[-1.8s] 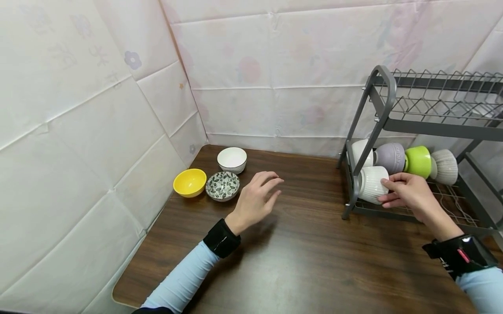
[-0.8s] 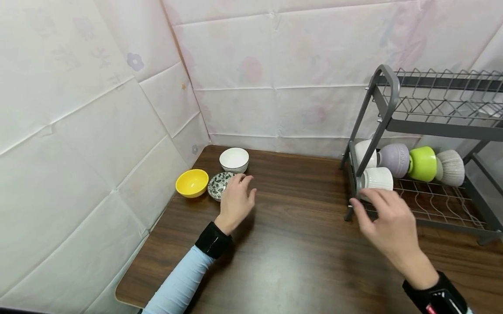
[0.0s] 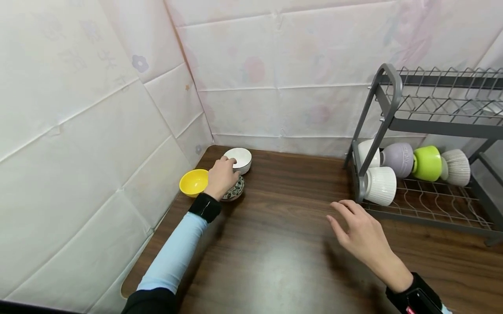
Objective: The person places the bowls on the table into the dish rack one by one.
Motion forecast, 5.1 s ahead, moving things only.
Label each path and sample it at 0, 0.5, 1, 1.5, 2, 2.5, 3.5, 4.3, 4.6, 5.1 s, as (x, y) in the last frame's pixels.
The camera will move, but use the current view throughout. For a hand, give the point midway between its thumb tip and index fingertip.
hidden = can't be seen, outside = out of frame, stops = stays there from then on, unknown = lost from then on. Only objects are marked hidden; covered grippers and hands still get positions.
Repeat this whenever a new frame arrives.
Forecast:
white textured bowl with dark rim: (238, 160) (238, 160) (238, 160) (237, 159) (237, 159) (243, 155) (298, 179) (322, 198) (327, 199) (330, 201)
left hand: (230, 168) (232, 168) (234, 168) (232, 164) (230, 163) (234, 161) (281, 188) (303, 208) (307, 208) (311, 209)
right hand: (324, 213) (326, 214) (329, 215) (330, 216) (329, 216) (329, 214) (332, 207) (330, 211) (333, 215) (334, 217)

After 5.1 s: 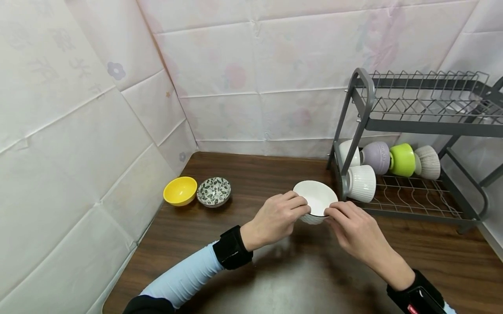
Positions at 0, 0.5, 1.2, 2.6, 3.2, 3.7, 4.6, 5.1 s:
white textured bowl with dark rim: (315, 201) (321, 199) (384, 164) (391, 183) (387, 183) (389, 184) stops
left hand: (298, 210) (300, 197) (276, 189) (273, 189) (272, 191) (273, 192) (259, 191) (242, 192)
right hand: (320, 217) (332, 209) (406, 176) (397, 181) (390, 179) (397, 178) (399, 174) (341, 194)

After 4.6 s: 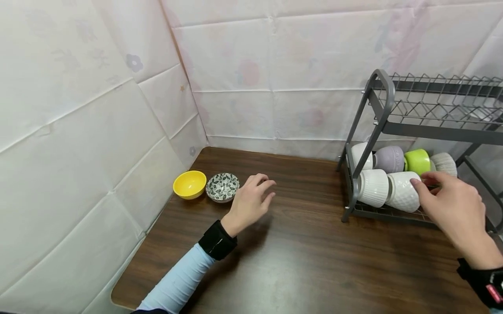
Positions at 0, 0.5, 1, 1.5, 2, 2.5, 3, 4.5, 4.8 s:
yellow bowl: (189, 185) (189, 185) (189, 185) (189, 185) (191, 183) (193, 184) (196, 174) (314, 194) (322, 199)
left hand: (268, 190) (251, 189) (211, 183) (189, 194) (185, 194) (183, 193) (188, 185) (299, 208) (306, 214)
right hand: (414, 180) (353, 197) (328, 212) (323, 212) (328, 215) (329, 216) (330, 216) (322, 217) (323, 222)

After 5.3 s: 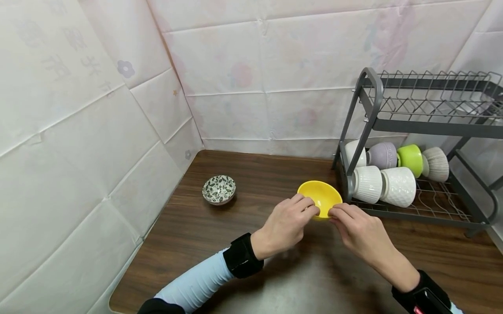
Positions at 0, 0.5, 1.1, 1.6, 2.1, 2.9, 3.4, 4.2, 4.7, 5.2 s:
yellow bowl: (320, 199) (336, 191) (414, 161) (440, 177) (427, 191) stops
left hand: (309, 215) (299, 200) (289, 198) (287, 199) (285, 199) (281, 201) (252, 187) (218, 206) (213, 207) (213, 205)
right hand: (324, 219) (346, 205) (435, 173) (453, 181) (437, 190) (439, 194) (405, 180) (323, 207) (319, 211) (319, 213)

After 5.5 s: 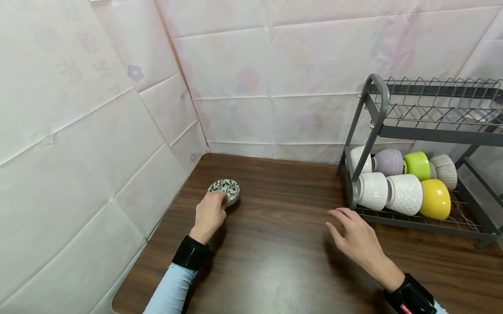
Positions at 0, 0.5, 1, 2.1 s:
green leaf-patterned bowl: (224, 193) (236, 196) (271, 198) (307, 206)
left hand: (217, 206) (225, 206) (259, 211) (292, 220)

